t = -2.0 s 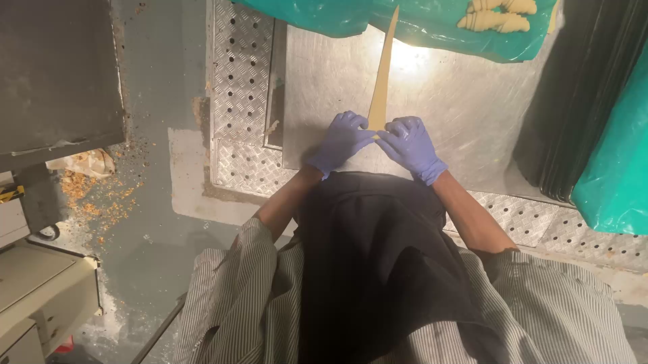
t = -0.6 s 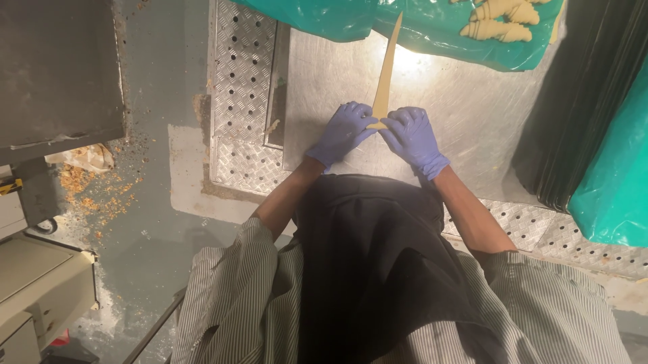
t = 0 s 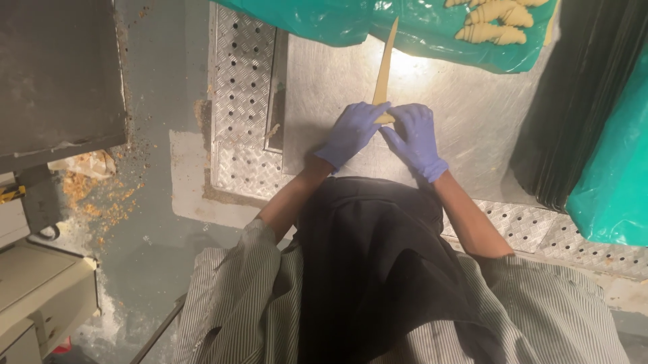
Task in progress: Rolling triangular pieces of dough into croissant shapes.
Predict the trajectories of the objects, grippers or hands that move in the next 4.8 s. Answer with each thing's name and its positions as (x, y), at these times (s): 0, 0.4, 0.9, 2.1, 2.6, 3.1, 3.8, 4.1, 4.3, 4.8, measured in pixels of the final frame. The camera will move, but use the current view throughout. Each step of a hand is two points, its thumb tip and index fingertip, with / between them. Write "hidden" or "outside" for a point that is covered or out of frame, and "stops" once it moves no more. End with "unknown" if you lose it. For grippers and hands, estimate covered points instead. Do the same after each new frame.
croissant dough piece: (383, 109) (403, 125) (438, 144) (440, 148) (440, 146) (441, 144) stops
left hand: (382, 128)/(389, 103) (392, 120)/(404, 115) (424, 144)/(430, 133) (428, 152)/(434, 133) (432, 153)/(439, 134) (431, 155)/(438, 134) (433, 153)/(438, 132) stops
right hand: (382, 130)/(391, 110) (404, 134)/(405, 133) (435, 149)/(440, 148) (444, 152)/(452, 150) (441, 150)/(449, 146) (443, 151)/(451, 147) (442, 148)/(450, 145) (444, 148)/(451, 145) (452, 146)/(457, 145) (448, 144)/(456, 142)

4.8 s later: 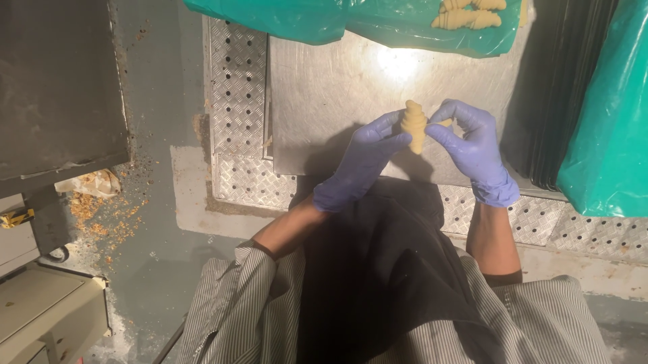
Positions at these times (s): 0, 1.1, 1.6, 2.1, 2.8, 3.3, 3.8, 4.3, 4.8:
croissant dough piece: (414, 125) (415, 124) (428, 117) (467, 60) outside outside stops
left hand: (406, 136)/(415, 117) (408, 136)/(414, 110) (416, 131)/(424, 108) (434, 87)/(438, 73) (399, 22)/outside (433, 52)/(435, 36) (451, 154)/(453, 149) (471, 166)/(472, 161) (562, 194)/(570, 188)
right hand: (426, 130)/(433, 128) (429, 126)/(434, 124) (436, 114)/(436, 118) (455, 86)/(454, 70) (443, 131)/(440, 114) outside outside outside outside

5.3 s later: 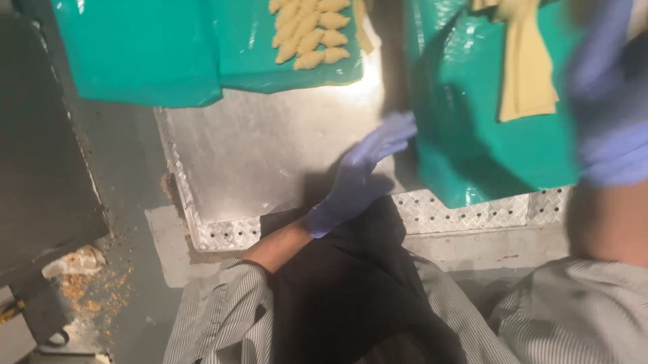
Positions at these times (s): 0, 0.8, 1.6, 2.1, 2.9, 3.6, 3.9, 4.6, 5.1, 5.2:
croissant dough piece: (453, 112) (323, 162) (316, 171) (314, 163) (314, 142) (314, 144) (309, 147) (312, 143) (309, 144) (307, 145)
left hand: (410, 182)/(409, 130) (318, 178)/(315, 170) (315, 194)/(308, 201) (337, 213)/(330, 180) (340, 213)/(333, 180) (337, 212)/(329, 178) (302, 190)/(302, 176) (300, 176)/(301, 174) (307, 172)/(308, 156) (306, 171)/(306, 154)
right hand: (520, 100)/(518, 73) (313, 148)/(307, 151) (305, 158)/(302, 162) (307, 152)/(303, 158) (301, 71)/(296, 79) (302, 40)/(300, 49) (322, 161)/(321, 147) (327, 177)/(326, 171) (320, 171)/(318, 161) (319, 172)/(318, 161)

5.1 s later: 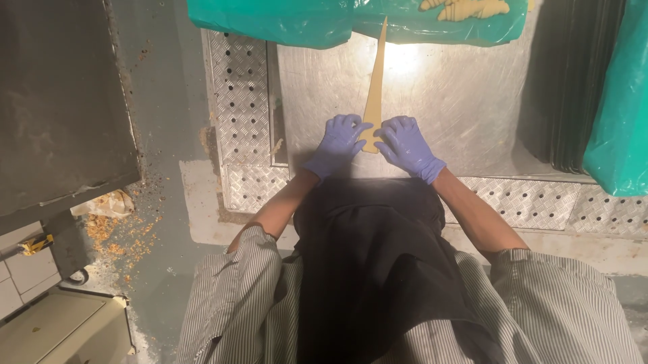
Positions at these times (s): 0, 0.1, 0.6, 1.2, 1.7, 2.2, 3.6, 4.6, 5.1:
left hand: (365, 144)/(369, 127) (363, 143)/(367, 124) (359, 157)/(358, 146) (361, 149)/(358, 142) (362, 152)/(364, 142) (357, 148)/(359, 144) (359, 150)/(357, 140) (359, 147)/(360, 140) (361, 144)/(360, 135)
right hand: (377, 145)/(377, 134) (377, 146)/(378, 134) (373, 159)/(375, 147) (366, 151)/(373, 144) (371, 153)/(372, 148) (371, 151)/(370, 147) (369, 149)/(369, 142) (367, 149)/(367, 139) (366, 143)/(367, 134)

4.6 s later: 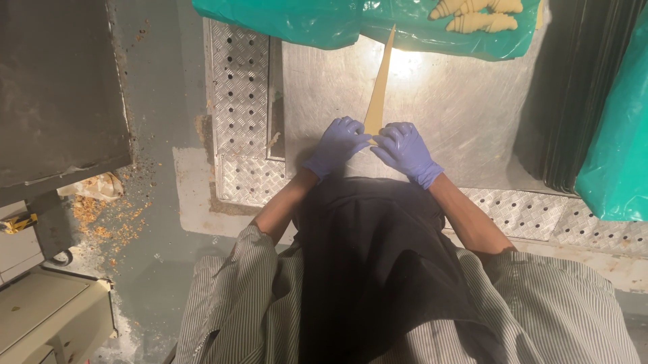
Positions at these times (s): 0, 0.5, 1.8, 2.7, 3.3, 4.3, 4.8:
croissant dough piece: (376, 112) (376, 111) (379, 105) (410, 128) (421, 134) stops
left hand: (367, 145)/(368, 139) (369, 143)/(369, 133) (375, 132)/(381, 109) (403, 136)/(412, 126) (409, 144)/(418, 128) (416, 146)/(424, 127) (415, 143)/(425, 124)
right hand: (374, 148)/(376, 138) (374, 142)/(376, 133) (378, 130)/(380, 116) (408, 141)/(414, 141) (426, 145)/(432, 142) stops

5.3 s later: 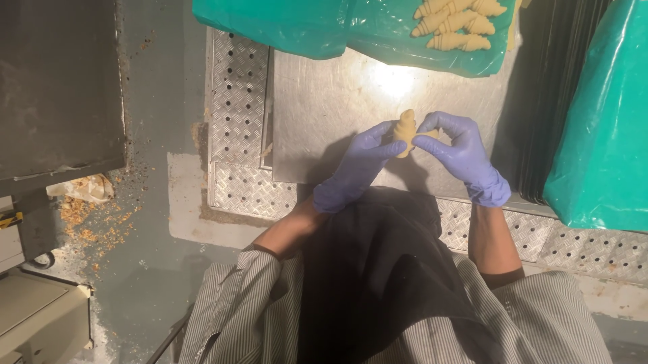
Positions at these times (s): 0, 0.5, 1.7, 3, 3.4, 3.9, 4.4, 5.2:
croissant dough piece: (405, 132) (408, 134) (406, 130) (405, 127) (416, 122) (407, 43) (403, 34) (401, 31)
left hand: (400, 143)/(411, 128) (398, 142)/(411, 127) (396, 138)/(407, 123) (401, 138)/(411, 123) (414, 132)/(422, 115) (411, 54)/(410, 30) (400, 45)/(402, 22) (395, 43)/(399, 22)
right hand: (416, 141)/(421, 138) (420, 139)/(425, 136) (417, 134)/(420, 132) (417, 126)/(419, 130) (427, 117)/(435, 106) (452, 109)/(458, 95) (448, 117)/(449, 105) (443, 122)/(443, 116)

